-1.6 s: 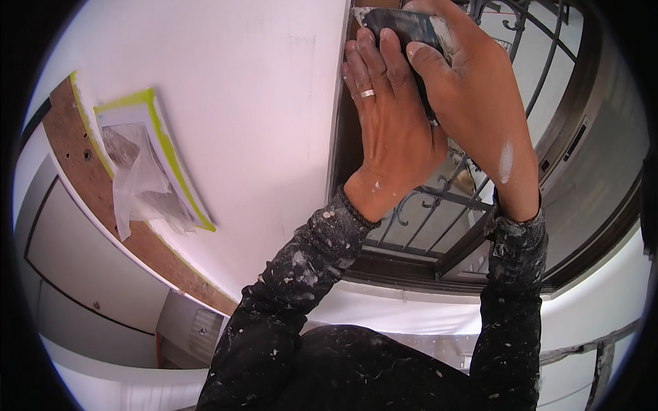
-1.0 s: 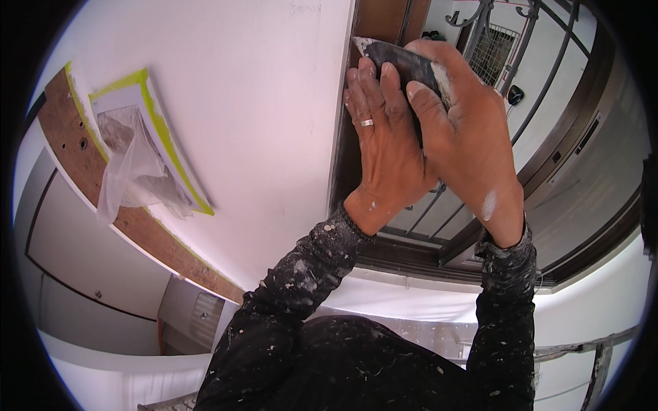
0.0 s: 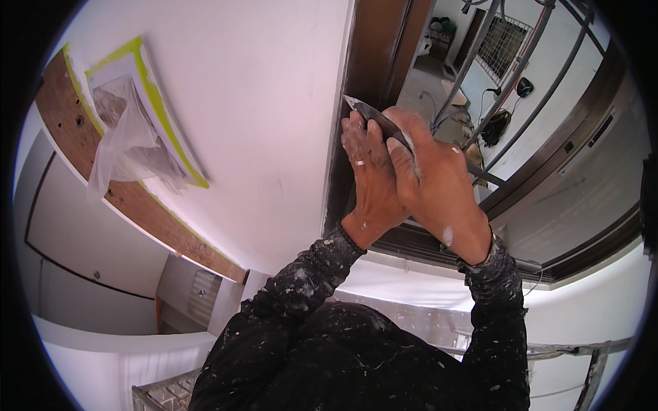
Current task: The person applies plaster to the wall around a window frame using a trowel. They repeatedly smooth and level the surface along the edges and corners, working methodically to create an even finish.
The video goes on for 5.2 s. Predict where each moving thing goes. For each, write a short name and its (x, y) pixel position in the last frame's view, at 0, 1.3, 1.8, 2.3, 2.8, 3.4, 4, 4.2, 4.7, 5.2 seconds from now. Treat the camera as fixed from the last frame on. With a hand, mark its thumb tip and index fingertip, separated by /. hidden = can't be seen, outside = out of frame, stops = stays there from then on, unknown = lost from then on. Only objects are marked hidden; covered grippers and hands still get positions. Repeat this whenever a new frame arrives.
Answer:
flat metal putty scraper: (386, 125) (349, 187) (341, 199) (336, 212) (356, 230) (344, 217) (345, 222) (345, 223) (353, 223) (388, 253)
left hand: (423, 171)/(372, 123) (401, 218)/(355, 192) (397, 232)/(358, 201) (389, 242)/(353, 215) (357, 241)/(341, 224) (348, 222)/(331, 213) (352, 230)/(329, 213) (351, 231)/(330, 214) (338, 225)/(332, 216) (327, 216)/(329, 215)
right hand: (394, 148)/(391, 117) (361, 216)/(362, 189) (356, 225)/(354, 204) (350, 235)/(349, 217) (364, 237)/(358, 219) (358, 223)/(345, 207) (356, 222)/(341, 208) (355, 224)/(340, 208) (365, 229)/(352, 214) (393, 249)/(394, 237)

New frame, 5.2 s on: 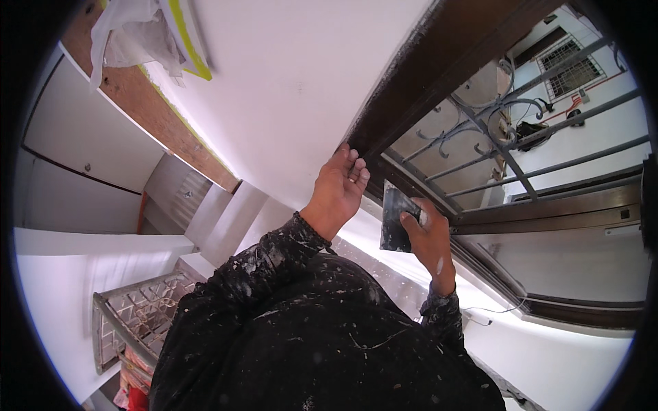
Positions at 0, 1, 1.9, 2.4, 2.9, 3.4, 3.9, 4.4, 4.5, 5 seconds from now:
flat metal putty scraper: (399, 217) (388, 219) (366, 184) (363, 167) (359, 182) (357, 179) (358, 180) (356, 183) (354, 183) (349, 185)
left hand: (344, 149)/(346, 148) (338, 143)/(342, 144) (359, 182)/(359, 165) (361, 171)/(364, 156) (356, 166)/(368, 156) (355, 163)/(368, 156) (353, 165)/(367, 157) (352, 166)/(364, 159) (352, 166)/(364, 160) (346, 167)/(357, 161)
right hand: (407, 215)/(411, 201) (396, 219)/(402, 208) (372, 197)/(372, 180) (368, 180)/(364, 161) (363, 180)/(361, 160) (361, 179)/(360, 164) (360, 182)/(357, 166) (358, 186)/(357, 166) (358, 186)/(357, 166) (352, 187)/(351, 167)

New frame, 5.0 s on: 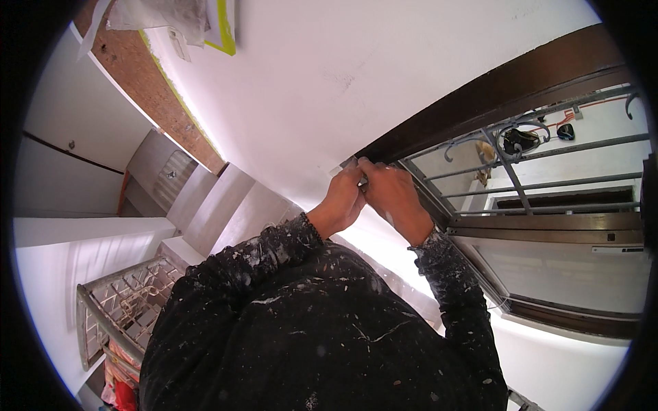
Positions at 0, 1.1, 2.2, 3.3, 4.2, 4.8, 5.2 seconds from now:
flat metal putty scraper: (363, 182) (357, 182) (372, 154) (375, 174) (372, 173) (371, 167) (374, 166)
left hand: (362, 163)/(372, 158) (353, 180)/(362, 175) (356, 181)/(365, 151) (379, 192)/(368, 149) (376, 199)/(366, 158) (370, 198)/(364, 154) (368, 200)/(364, 156)
right hand: (366, 184)/(366, 164) (361, 193)/(364, 179) (366, 168)/(372, 155) (378, 188)/(380, 156) (377, 193)/(377, 160) (376, 188)/(378, 158) (377, 187)/(378, 160)

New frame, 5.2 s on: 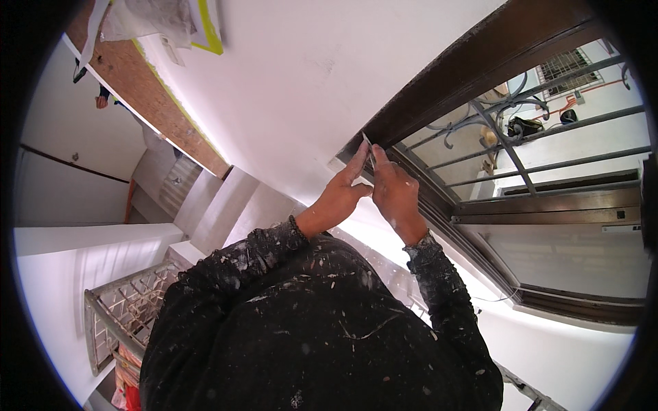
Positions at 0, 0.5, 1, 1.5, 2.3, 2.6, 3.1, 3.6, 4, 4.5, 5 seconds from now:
flat metal putty scraper: (370, 155) (373, 200) (368, 169) (360, 159) (359, 161) (361, 159) (366, 150) (363, 148) (358, 150) (349, 158) (346, 164)
left hand: (366, 189)/(359, 145) (347, 175)/(353, 133) (360, 176)/(355, 146) (366, 177)/(354, 144) (362, 172)/(352, 149) (367, 169)/(358, 147) (373, 156)/(368, 153) (370, 151)/(372, 142) (359, 147)/(375, 139) (351, 154)/(369, 153) (347, 161)/(361, 161)
right hand: (375, 176)/(374, 148) (375, 201)/(382, 186) (374, 179)/(375, 159) (368, 176)/(368, 153) (368, 176)/(366, 154) (372, 175)/(368, 152) (379, 159)/(371, 146) (375, 157)/(372, 150) (370, 161)/(368, 154) (357, 166)/(357, 161) (352, 172)/(355, 167)

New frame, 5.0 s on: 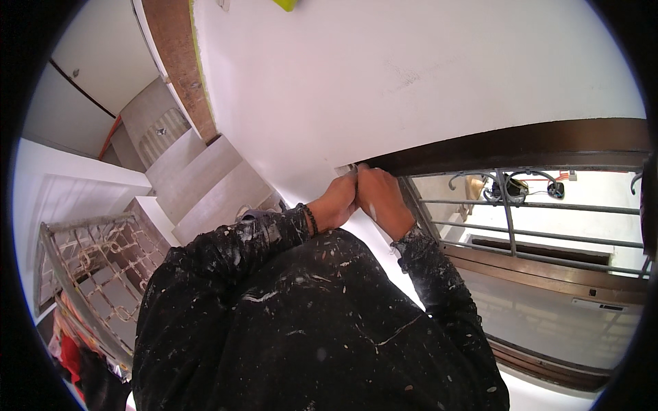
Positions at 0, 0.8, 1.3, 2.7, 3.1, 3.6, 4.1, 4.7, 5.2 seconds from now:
flat metal putty scraper: (356, 174) (359, 172) (364, 169) (455, 160) (443, 157) (432, 157) (394, 168) (421, 241) (426, 241)
left hand: (357, 171)/(370, 176) (362, 171)/(374, 173) (366, 171)/(377, 174) (437, 145)/(432, 170) (431, 148)/(425, 170) (421, 150)/(415, 167) (390, 166)/(385, 178) (373, 202)/(393, 188) (336, 210)/(347, 198)
right hand: (360, 184)/(363, 180) (363, 184)/(367, 182) (369, 182)/(372, 180) (469, 167)/(469, 148) (458, 177)/(460, 164) (445, 178)/(450, 166) (405, 187)/(414, 179) (430, 241)/(434, 226) (434, 247)/(439, 232)

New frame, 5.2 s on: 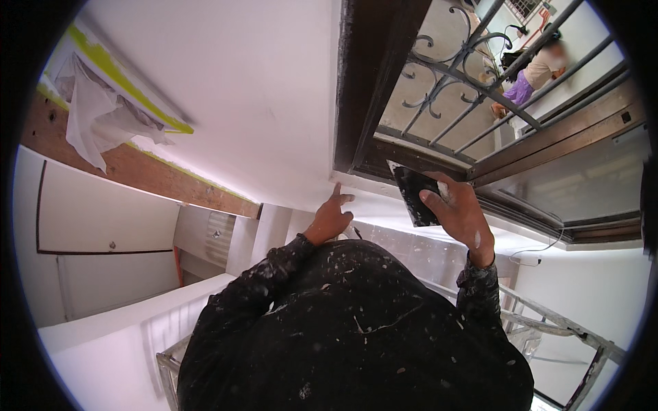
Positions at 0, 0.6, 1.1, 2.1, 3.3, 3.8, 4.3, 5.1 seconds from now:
flat metal putty scraper: (415, 192) (383, 125) (374, 121) (367, 128) (406, 185) (436, 136) hidden hidden
left hand: (352, 210)/(355, 195) (350, 118)/(377, 129) (349, 117)/(380, 130) (346, 120)/(378, 133) (385, 173)/(372, 136) unknown
right hand: (424, 193)/(424, 175) (391, 130)/(374, 101) (388, 132)/(366, 107) (385, 139)/(362, 114) (409, 180)/(411, 163) (449, 134)/(450, 121) unknown

